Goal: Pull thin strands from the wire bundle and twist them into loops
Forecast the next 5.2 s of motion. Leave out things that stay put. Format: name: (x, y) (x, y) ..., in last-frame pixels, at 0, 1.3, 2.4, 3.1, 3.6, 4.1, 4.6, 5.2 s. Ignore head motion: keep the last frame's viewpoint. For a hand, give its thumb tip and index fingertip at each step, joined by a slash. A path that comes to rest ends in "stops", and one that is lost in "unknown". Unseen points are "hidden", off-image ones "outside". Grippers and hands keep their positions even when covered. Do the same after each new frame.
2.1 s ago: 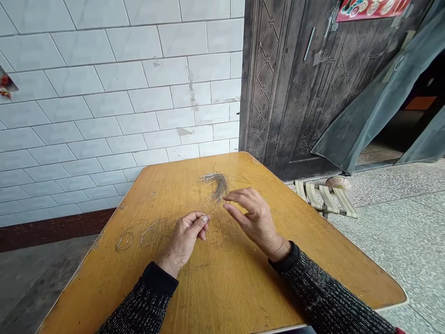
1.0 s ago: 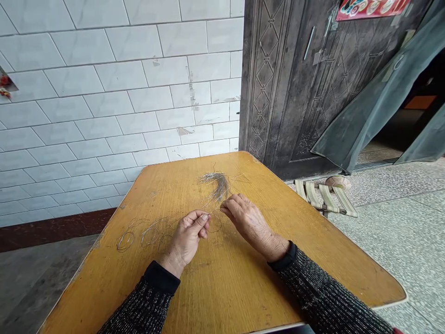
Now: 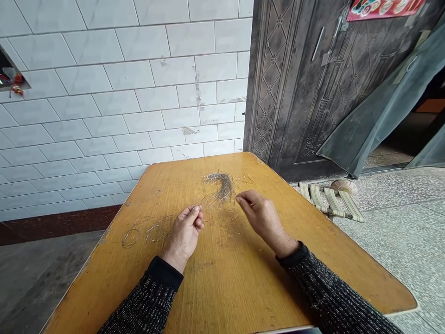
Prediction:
thin wire strand: (217, 201) (218, 210) (181, 238) hidden hidden hidden hidden hidden
thin wire strand: hidden hidden hidden hidden hidden (241, 174) (232, 180) (209, 200)
left hand: (202, 209)/(201, 211) (210, 213)/(211, 210) (167, 202)/(171, 199) (187, 210)/(193, 208) (210, 229)/(219, 230) (209, 228)/(218, 228) (209, 222)/(215, 223) (215, 225)/(214, 222)
right hand: (236, 199)/(235, 204) (224, 209)/(230, 219) (201, 222)/(205, 230) (213, 216)/(216, 229) (242, 183)/(236, 180) (242, 176)/(240, 176) (226, 195)/(230, 203) (212, 216)/(212, 215)

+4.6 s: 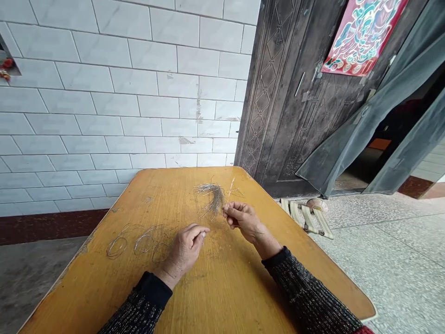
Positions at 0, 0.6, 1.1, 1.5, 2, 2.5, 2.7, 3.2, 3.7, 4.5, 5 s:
thin wire strand: (229, 193) (207, 210) (193, 214) (198, 217) (202, 215) (208, 223) (209, 226) (209, 230) (210, 233) (209, 225) (205, 221)
left hand: (204, 233)/(210, 234) (212, 236)/(210, 233) (201, 225)/(198, 223) (203, 226)/(199, 225) (204, 228)/(204, 225) (207, 233)/(210, 221) (204, 237)/(212, 223) (201, 238)/(214, 226) (208, 232)/(211, 229) (211, 237)/(211, 238) (205, 234)/(204, 229)
right hand: (224, 207)/(226, 215) (210, 227)/(208, 226) (219, 220)/(215, 217) (221, 216)/(216, 223) (216, 225)/(207, 216) (219, 231)/(211, 224) (219, 233)/(212, 227) (219, 235)/(213, 232) (217, 231)/(214, 230) (214, 228)/(211, 223) (212, 228)/(211, 233)

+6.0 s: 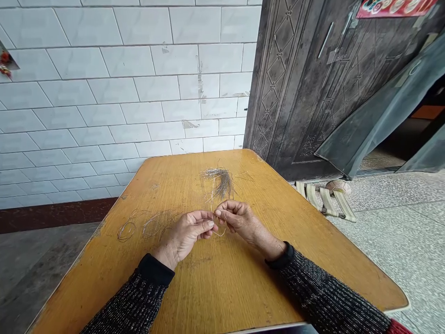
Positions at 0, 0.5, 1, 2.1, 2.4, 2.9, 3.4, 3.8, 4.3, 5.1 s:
thin wire strand: (218, 221) (218, 225) (219, 232) (210, 210) (209, 205) (210, 205) (215, 212) (217, 222) (218, 219) (217, 217)
left hand: (215, 223)/(214, 220) (215, 226)/(215, 226) (218, 234)/(218, 236) (208, 217)/(208, 217) (205, 214)/(205, 212) (207, 214)/(206, 214) (213, 220)/(213, 226) (216, 225)/(215, 232) (216, 221)/(215, 225) (215, 220)/(216, 223)
right hand: (215, 210)/(218, 216) (218, 216)/(223, 222) (213, 224)/(218, 226) (221, 208)/(218, 209) (216, 218)/(216, 214) (216, 215)/(218, 214) (231, 202)/(225, 199) (222, 219)/(211, 212) (220, 211)/(222, 200) (222, 209)/(221, 201)

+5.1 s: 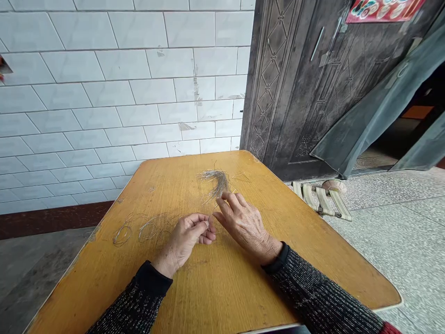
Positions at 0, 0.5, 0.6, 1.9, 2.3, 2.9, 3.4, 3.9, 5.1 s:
thin wire strand: (213, 219) (213, 219) (213, 219) (211, 210) (210, 210) (215, 214) (216, 213) (216, 214) (220, 217)
left hand: (211, 222)/(213, 225) (212, 221)/(212, 224) (211, 220)/(210, 223) (205, 214)/(206, 212) (205, 217)/(207, 216) (210, 219)/(208, 223) (208, 218)/(207, 222) (205, 217)/(204, 222) (216, 223)/(212, 228)
right hand: (218, 211)/(218, 203) (215, 213)/(217, 203) (216, 212)/(217, 203) (217, 212)/(218, 221) (218, 212)/(219, 215) (226, 208)/(223, 207) (229, 208)/(225, 211) (223, 203)/(226, 208) (222, 200)/(225, 211)

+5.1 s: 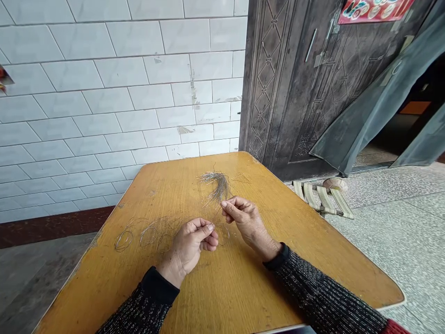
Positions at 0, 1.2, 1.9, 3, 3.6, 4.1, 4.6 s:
thin wire strand: (220, 219) (212, 210) (215, 216) (216, 219) (209, 209) (209, 207) (207, 204)
left hand: (216, 226)/(212, 231) (207, 218)/(210, 217) (209, 220)/(209, 223) (208, 220)/(211, 222) (206, 220)/(205, 220) (205, 220)/(204, 221) (203, 218)/(202, 219)
right hand: (222, 202)/(225, 213) (217, 207)/(222, 217) (216, 209)/(222, 220) (215, 210)/(222, 218) (219, 210)/(218, 217) (220, 208)/(216, 214) (215, 223)/(215, 218)

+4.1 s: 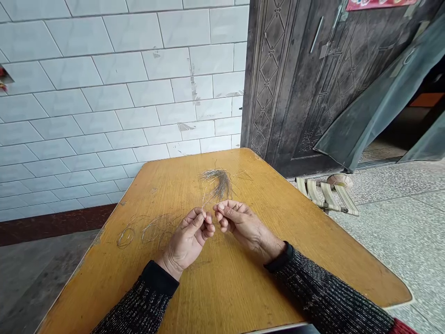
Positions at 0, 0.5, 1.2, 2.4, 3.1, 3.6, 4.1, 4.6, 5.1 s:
thin wire strand: (210, 204) (208, 202) (208, 199) (209, 210) (187, 233) (185, 234) hidden hidden hidden
left hand: (206, 218)/(205, 218) (204, 215)/(203, 217) (203, 216)/(203, 217) (188, 205)/(191, 204) (168, 202)/(172, 199) (173, 203)/(177, 201) (190, 211)/(195, 209) (193, 213)/(199, 213) (195, 214)/(201, 216)
right hand: (221, 205)/(217, 212) (216, 221)/(216, 216) (222, 207)/(217, 217) (215, 214)/(219, 224) (196, 227)/(197, 239) (194, 230)/(200, 242) (238, 183)/(237, 186) (230, 177)/(234, 184) (229, 175)/(231, 177)

